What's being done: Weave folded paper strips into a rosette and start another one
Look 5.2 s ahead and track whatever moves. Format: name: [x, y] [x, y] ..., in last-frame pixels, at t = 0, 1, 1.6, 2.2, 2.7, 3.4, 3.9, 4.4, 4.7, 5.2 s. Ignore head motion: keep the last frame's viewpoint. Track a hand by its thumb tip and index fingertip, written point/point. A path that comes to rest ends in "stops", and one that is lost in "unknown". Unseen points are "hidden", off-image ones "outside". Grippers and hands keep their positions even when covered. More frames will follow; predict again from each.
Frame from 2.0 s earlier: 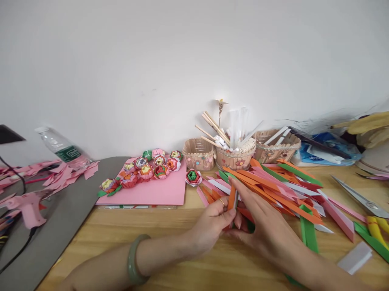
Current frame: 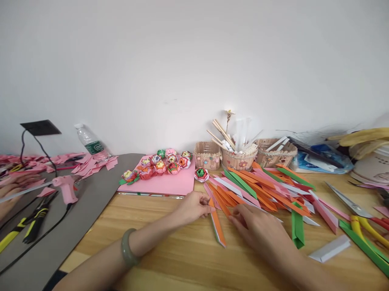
orange folded paper strip layered with other strips: [222, 202] [210, 191] [207, 189] [207, 189] [209, 190] [210, 191] [210, 191] [209, 193] [211, 194] [215, 202]
white folded paper strip: hidden hidden hidden hidden hidden hidden hidden [255, 211] [265, 205] [221, 202]
left hand: [219, 211]/[213, 212] [211, 191]/[215, 188] [206, 188]/[208, 188] [207, 189]/[208, 189] [209, 190]/[209, 193] [209, 191]/[211, 193] [210, 190]/[211, 192] [210, 193]/[211, 187] [208, 191]/[209, 189] [213, 196]/[211, 191]
right hand: [236, 215]/[237, 222] [221, 197]/[223, 208] [241, 189]/[239, 193] [254, 197]/[256, 204] unknown

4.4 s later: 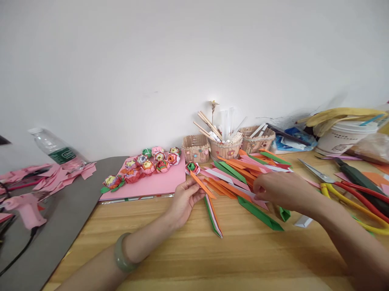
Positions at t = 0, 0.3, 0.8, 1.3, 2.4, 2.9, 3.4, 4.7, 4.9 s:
orange folded paper strip layered with other strips: [202, 185] [205, 186] [210, 192] [207, 184] [207, 190] [209, 191] [206, 189] [209, 188] [205, 187]
white folded paper strip: [246, 194] [255, 187] [216, 191] [212, 184] [208, 188] [210, 189] [207, 187] [221, 175] [207, 190]
left hand: [203, 185]/[204, 179] [202, 183]/[202, 181] [207, 186]/[205, 182] [204, 184]/[204, 180] [207, 187]/[206, 187] [210, 188]/[206, 191] [212, 190]/[211, 183] [198, 179]/[200, 182] [201, 182]/[203, 184]
right hand: [258, 189]/[261, 197] [266, 183]/[270, 191] [216, 195]/[224, 201] [213, 195]/[217, 201] [212, 200]/[222, 209] [214, 194]/[223, 207] [215, 191]/[219, 204] [226, 176]/[224, 180] [216, 191]/[218, 195]

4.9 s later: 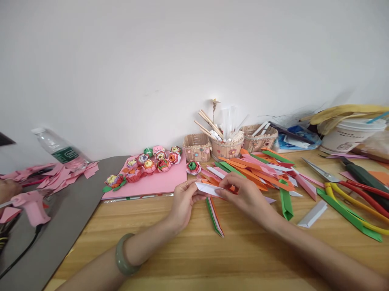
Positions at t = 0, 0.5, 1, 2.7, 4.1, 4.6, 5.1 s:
orange folded paper strip layered with other strips: [207, 186] [213, 193] [205, 185] [205, 187] [209, 191] [204, 186] [205, 185]
green folded paper strip: [263, 216] [263, 216] [263, 216] [263, 216] [263, 216] [263, 216] [246, 196]
left hand: [202, 181]/[205, 183] [212, 192]/[212, 184] [206, 185]/[207, 179] [204, 183]/[205, 178] [214, 190]/[217, 185] [208, 185]/[210, 182] [207, 184]/[209, 180]
right hand: [217, 190]/[220, 194] [214, 190]/[217, 191] [218, 199]/[206, 193] [267, 194]/[271, 203] [216, 196]/[214, 206] [263, 198]/[265, 206] [249, 193]/[253, 205]

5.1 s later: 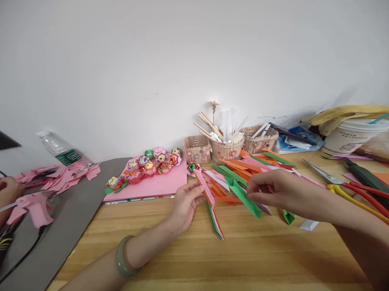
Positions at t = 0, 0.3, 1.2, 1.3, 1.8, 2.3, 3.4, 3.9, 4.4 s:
orange folded paper strip layered with other strips: [204, 187] [208, 192] [210, 196] [210, 197] [205, 187] [210, 191] hidden [243, 239] [243, 239]
green folded paper strip: [245, 198] [216, 192] [212, 193] [210, 195] [205, 185] hidden hidden hidden hidden
left hand: [206, 186]/[208, 182] [212, 191]/[215, 187] [217, 197]/[218, 191] [214, 195]/[213, 190] [207, 188]/[204, 182] [209, 192]/[209, 189] [209, 191]/[214, 192] [209, 189]/[213, 190] [210, 189]/[211, 186]
right hand: [248, 195]/[252, 207] [219, 194]/[223, 202] [215, 195]/[221, 203] [215, 196]/[216, 201] [220, 190]/[208, 188] [227, 192]/[209, 189] unknown

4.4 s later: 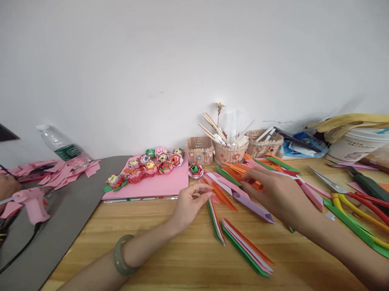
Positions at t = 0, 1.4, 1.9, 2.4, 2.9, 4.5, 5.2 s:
white folded paper strip: [226, 181] hidden [220, 167] [207, 183] [201, 182] [207, 186] [206, 188]
left hand: [213, 193]/[214, 190] [203, 181]/[201, 182] [203, 182]/[203, 182] [206, 185]/[209, 184] [207, 186]/[207, 184] [206, 186]/[205, 181] [208, 188]/[206, 184]
right hand: [245, 182]/[245, 186] [228, 185]/[231, 190] [234, 173]/[234, 178] [217, 191]/[208, 183] [216, 196]/[206, 191] unknown

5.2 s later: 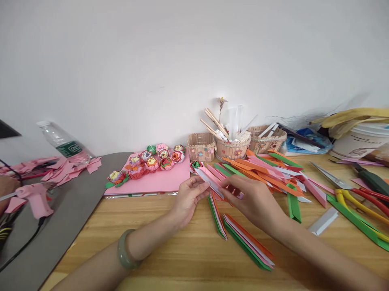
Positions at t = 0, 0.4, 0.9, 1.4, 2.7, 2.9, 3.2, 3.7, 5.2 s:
pink folded paper strip: [214, 179] [207, 177] [205, 176] [208, 181] [207, 181] [208, 182] [209, 184] hidden hidden
green folded paper strip: hidden hidden hidden hidden [221, 165] [213, 174] [209, 176] [201, 177] [207, 180]
right hand: [222, 186]/[221, 190] [219, 190]/[211, 188] [216, 192]/[208, 190] [227, 181]/[221, 182] [236, 170]/[225, 164] [227, 181]/[215, 176] [223, 183]/[215, 180] [217, 191]/[209, 190] [232, 180]/[227, 175]

